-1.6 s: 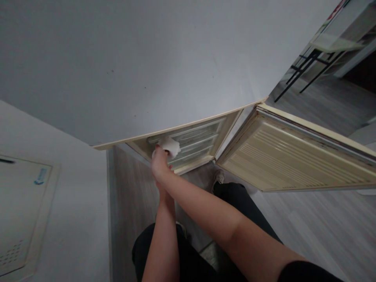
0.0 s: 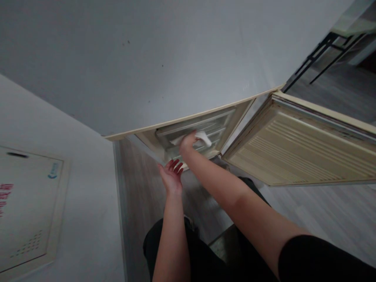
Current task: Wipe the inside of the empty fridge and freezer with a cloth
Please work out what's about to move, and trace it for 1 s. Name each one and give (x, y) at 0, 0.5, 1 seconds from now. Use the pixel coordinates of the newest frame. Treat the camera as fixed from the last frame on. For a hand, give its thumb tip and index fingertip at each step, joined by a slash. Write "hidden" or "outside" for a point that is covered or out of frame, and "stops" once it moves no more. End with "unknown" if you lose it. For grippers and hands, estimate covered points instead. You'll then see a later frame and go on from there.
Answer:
white cloth: hidden (199, 134) (226, 127)
left hand: (155, 165)/(172, 162) (167, 160)/(177, 166) (189, 162)/(189, 164)

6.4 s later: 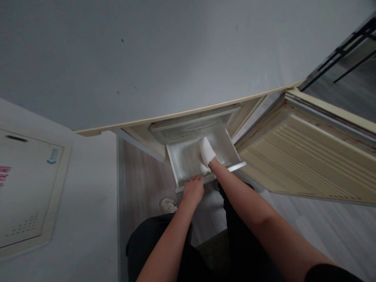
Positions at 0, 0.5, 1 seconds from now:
left hand: (204, 189)/(204, 183) (187, 196)/(182, 175) (185, 193)/(176, 170)

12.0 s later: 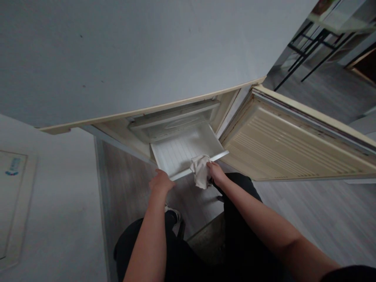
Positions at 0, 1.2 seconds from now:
white cloth: (200, 170) (177, 143)
translucent white freezer drawer: (187, 150) (178, 139)
left hand: (174, 183)/(158, 170) (173, 149)/(169, 148)
right hand: (206, 163)/(202, 164) (182, 139)/(181, 140)

